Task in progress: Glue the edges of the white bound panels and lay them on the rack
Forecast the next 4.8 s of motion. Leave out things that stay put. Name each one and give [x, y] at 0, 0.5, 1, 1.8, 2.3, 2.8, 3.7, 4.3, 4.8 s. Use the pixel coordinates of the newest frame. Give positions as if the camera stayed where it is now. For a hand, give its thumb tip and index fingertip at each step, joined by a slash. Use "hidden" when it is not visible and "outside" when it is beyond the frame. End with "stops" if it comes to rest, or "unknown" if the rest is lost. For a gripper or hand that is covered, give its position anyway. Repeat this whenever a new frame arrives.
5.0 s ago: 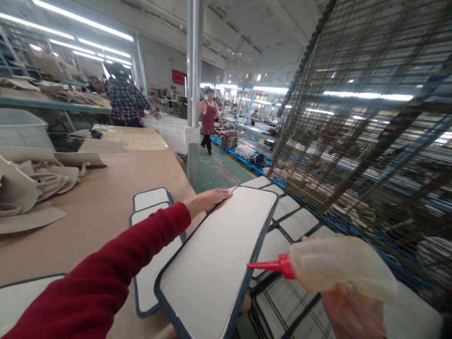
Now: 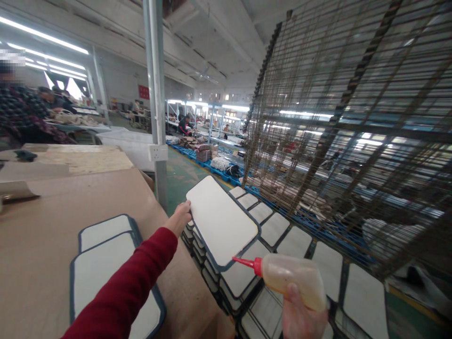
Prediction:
glue squeeze bottle with red nozzle: [290, 278] [267, 271] [281, 254] [284, 289] [347, 260] [342, 263] [353, 276] [361, 285] [353, 284]
white panel with dark blue binding: [220, 221] [231, 223] [246, 225] [231, 244] hidden hidden [194, 236] [205, 239] [205, 249]
right hand: [286, 280]/[302, 270] [285, 266]/[273, 259] [296, 257]/[286, 249] [300, 288]/[280, 273] [353, 262]/[356, 235] [351, 266]/[353, 236] unknown

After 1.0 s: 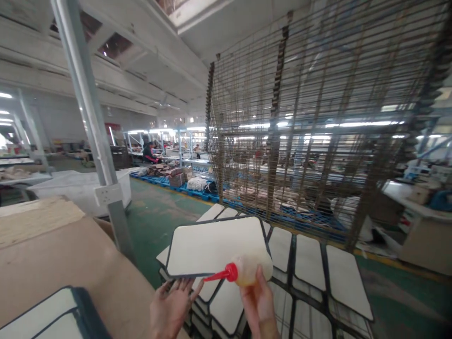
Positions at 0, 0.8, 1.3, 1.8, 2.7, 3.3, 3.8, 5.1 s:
glue squeeze bottle with red nozzle: [249, 268] [256, 306] [291, 254] [287, 259] [298, 268] [306, 275] [301, 276] [277, 270]
white panel with dark blue binding: [215, 248] [200, 277] hidden hidden [149, 285] [167, 284] [169, 295] [174, 305]
left hand: [174, 284]/[179, 271] [203, 244]/[203, 243] unknown
right hand: [261, 266]/[254, 260] [269, 299]/[251, 290] [290, 256]/[296, 227] [288, 261]/[293, 230] unknown

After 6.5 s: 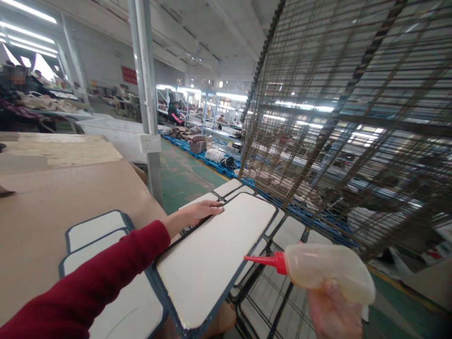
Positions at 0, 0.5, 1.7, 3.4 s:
glue squeeze bottle with red nozzle: [324, 269] [320, 270] [297, 287] hidden
white panel with dark blue binding: [215, 256] [218, 252] [217, 235] [234, 248]
left hand: [228, 210]/[228, 210] [228, 209]/[228, 208] [223, 202]/[222, 201] [234, 219]/[241, 206]
right hand: [324, 272]/[340, 254] [322, 272]/[334, 254] [301, 299]/[291, 281] unknown

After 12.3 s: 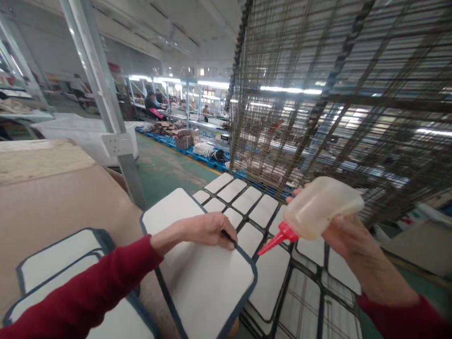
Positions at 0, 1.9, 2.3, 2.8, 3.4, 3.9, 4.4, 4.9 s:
glue squeeze bottle with red nozzle: [319, 208] hidden [322, 219] [316, 220] [320, 234] [324, 244] [327, 246] [330, 237]
white panel with dark blue binding: [198, 268] [193, 301] [192, 295] [176, 304] [169, 303] [166, 301] [174, 286] [189, 283]
left hand: [234, 251]/[233, 256] [240, 256]/[232, 254] [232, 240]/[218, 242] [227, 238]/[212, 241] [225, 236]/[212, 239] [224, 234]/[207, 237] [215, 221]/[206, 227] [209, 213]/[201, 217]

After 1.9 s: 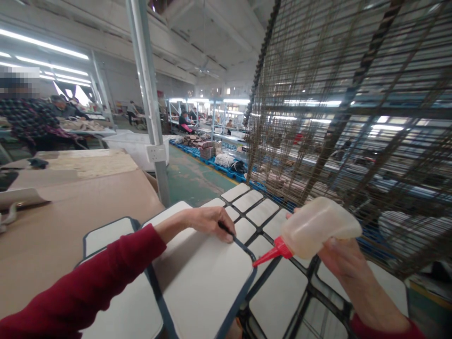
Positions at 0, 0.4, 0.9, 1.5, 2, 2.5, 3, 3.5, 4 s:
glue squeeze bottle with red nozzle: hidden [319, 225] [314, 226] [315, 239] [317, 248] [325, 253] [330, 247] [314, 226] [306, 228]
white panel with dark blue binding: [196, 275] [196, 272] [183, 276] [178, 274] [177, 271] [183, 264] [195, 267] [201, 271] [197, 277]
left hand: [237, 247]/[233, 248] [233, 235]/[222, 236] [229, 232]/[218, 235] [228, 230]/[218, 233] [227, 228]/[214, 230] [221, 218]/[214, 223] [218, 211]/[212, 216] [213, 214]/[209, 220] [213, 216]/[209, 220]

